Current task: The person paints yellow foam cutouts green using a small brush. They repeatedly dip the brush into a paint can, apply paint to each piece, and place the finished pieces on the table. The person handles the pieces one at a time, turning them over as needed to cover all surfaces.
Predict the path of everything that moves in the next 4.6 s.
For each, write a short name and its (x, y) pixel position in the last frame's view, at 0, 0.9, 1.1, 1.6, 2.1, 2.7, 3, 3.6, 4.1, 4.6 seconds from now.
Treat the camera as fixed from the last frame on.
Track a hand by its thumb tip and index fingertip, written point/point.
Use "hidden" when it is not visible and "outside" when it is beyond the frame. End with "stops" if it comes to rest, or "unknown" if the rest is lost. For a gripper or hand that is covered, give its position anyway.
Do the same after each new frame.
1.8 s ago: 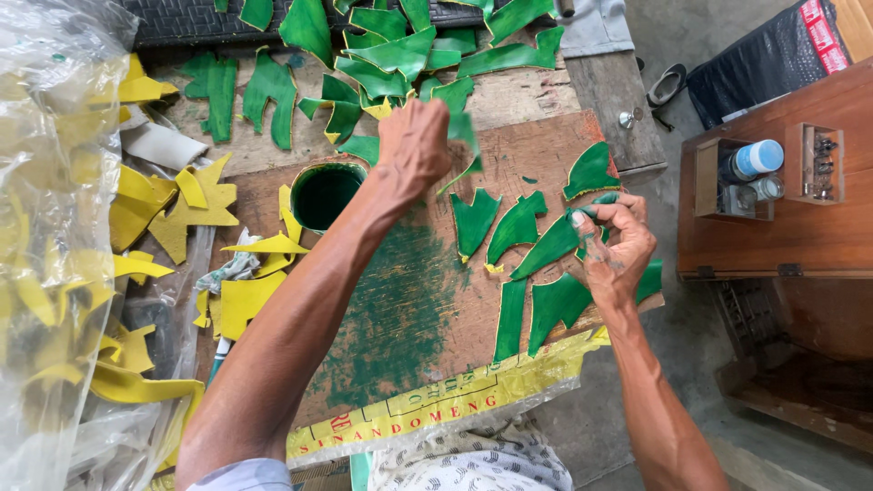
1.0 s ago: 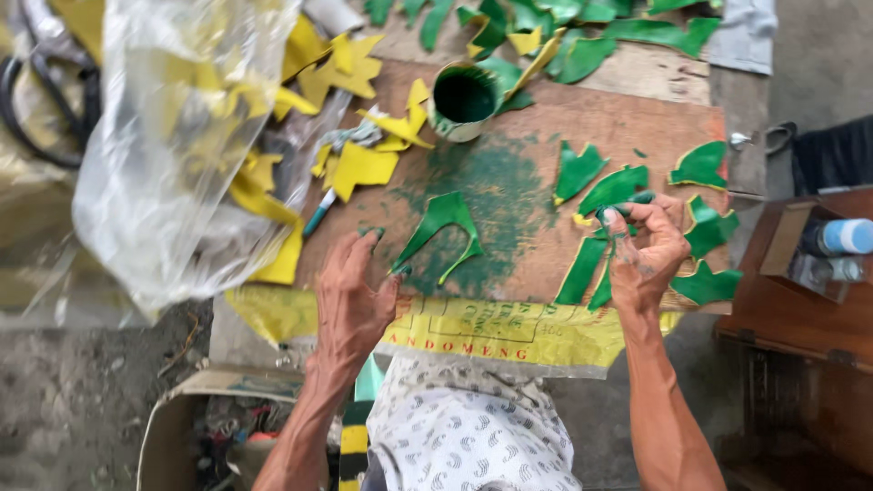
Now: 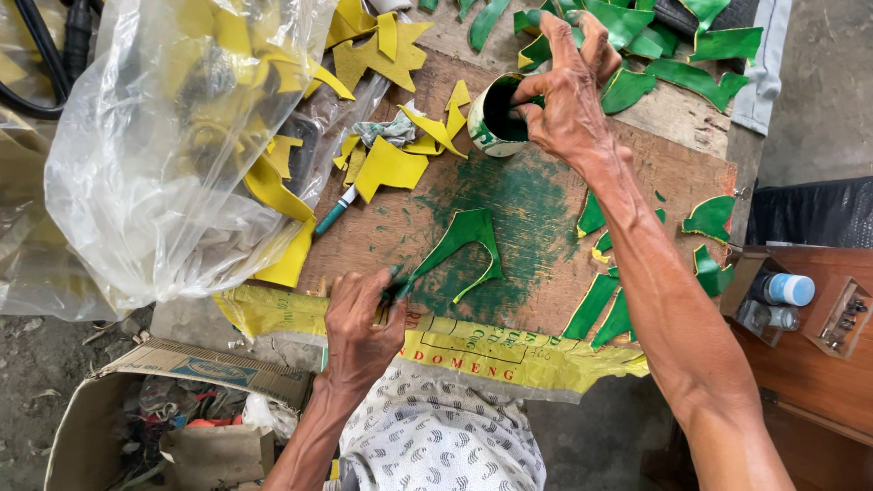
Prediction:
green arch-shaped foam cutout: (468, 230) (464, 239) (452, 247) (448, 248) (456, 242) (463, 237) (464, 233) (466, 233) (458, 237) (464, 232)
left hand: (400, 296)/(392, 271) (399, 305)/(390, 281) (400, 307)/(390, 281) (401, 306)/(387, 289) (400, 304)/(385, 290) (427, 302)/(414, 264) (427, 287)/(420, 256) (430, 288)/(421, 263) (438, 288)/(421, 251) (433, 280)/(428, 257)
right hand: (527, 117)/(515, 105) (480, 241)/(495, 230) (441, 282)/(447, 273) (426, 278)/(436, 270) (437, 264)/(452, 265) (465, 255)/(475, 247) (455, 252)/(466, 246) (465, 217)/(482, 222) (468, 249)/(481, 244) (474, 224)/(489, 225)

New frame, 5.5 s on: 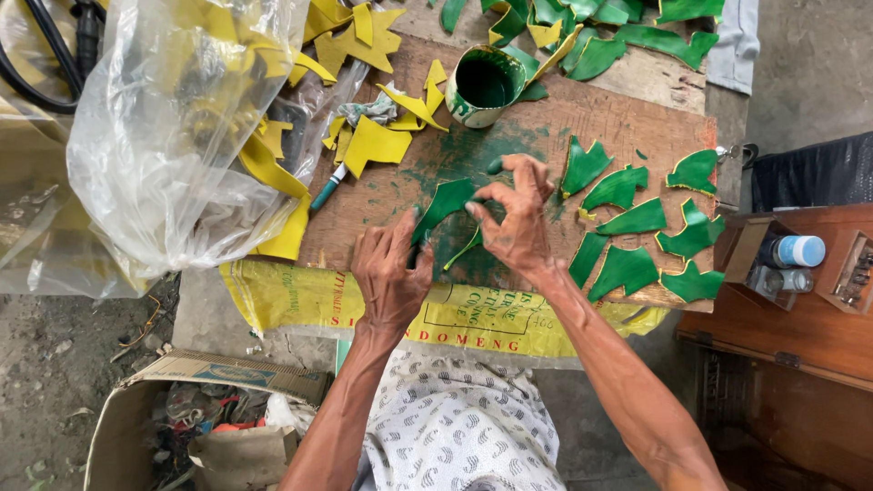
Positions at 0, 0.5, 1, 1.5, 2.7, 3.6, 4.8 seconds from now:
green arch-shaped foam cutout: (450, 198) (449, 200) (452, 202) (450, 205) (453, 203) (451, 223) (450, 217)
left hand: (424, 244)/(414, 210) (425, 244)/(414, 211) (425, 243)/(416, 215) (425, 244)/(412, 215) (442, 279)/(436, 247) (392, 252)/(390, 218) (394, 289)/(382, 255)
right hand: (472, 206)/(483, 199) (472, 215)/(483, 208) (485, 217)/(495, 206) (487, 253)/(495, 239) (497, 227)/(512, 225) (497, 199)/(511, 194) (470, 187)/(483, 185)

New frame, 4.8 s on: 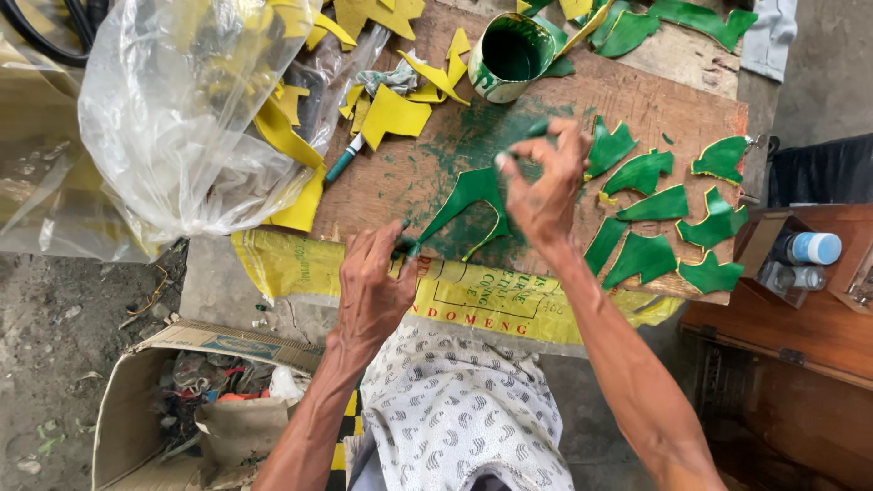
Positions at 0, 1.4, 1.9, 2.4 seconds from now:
green arch-shaped foam cutout: (473, 188) (485, 191) (525, 168) (736, 99)
left hand: (412, 259)/(401, 223) (422, 254)/(414, 209) (484, 203)/(492, 155) (700, 114)/(719, 83)
right hand: (494, 159)/(508, 157) (573, 191)/(590, 184) (667, 260)/(681, 261) (692, 261)/(705, 262)

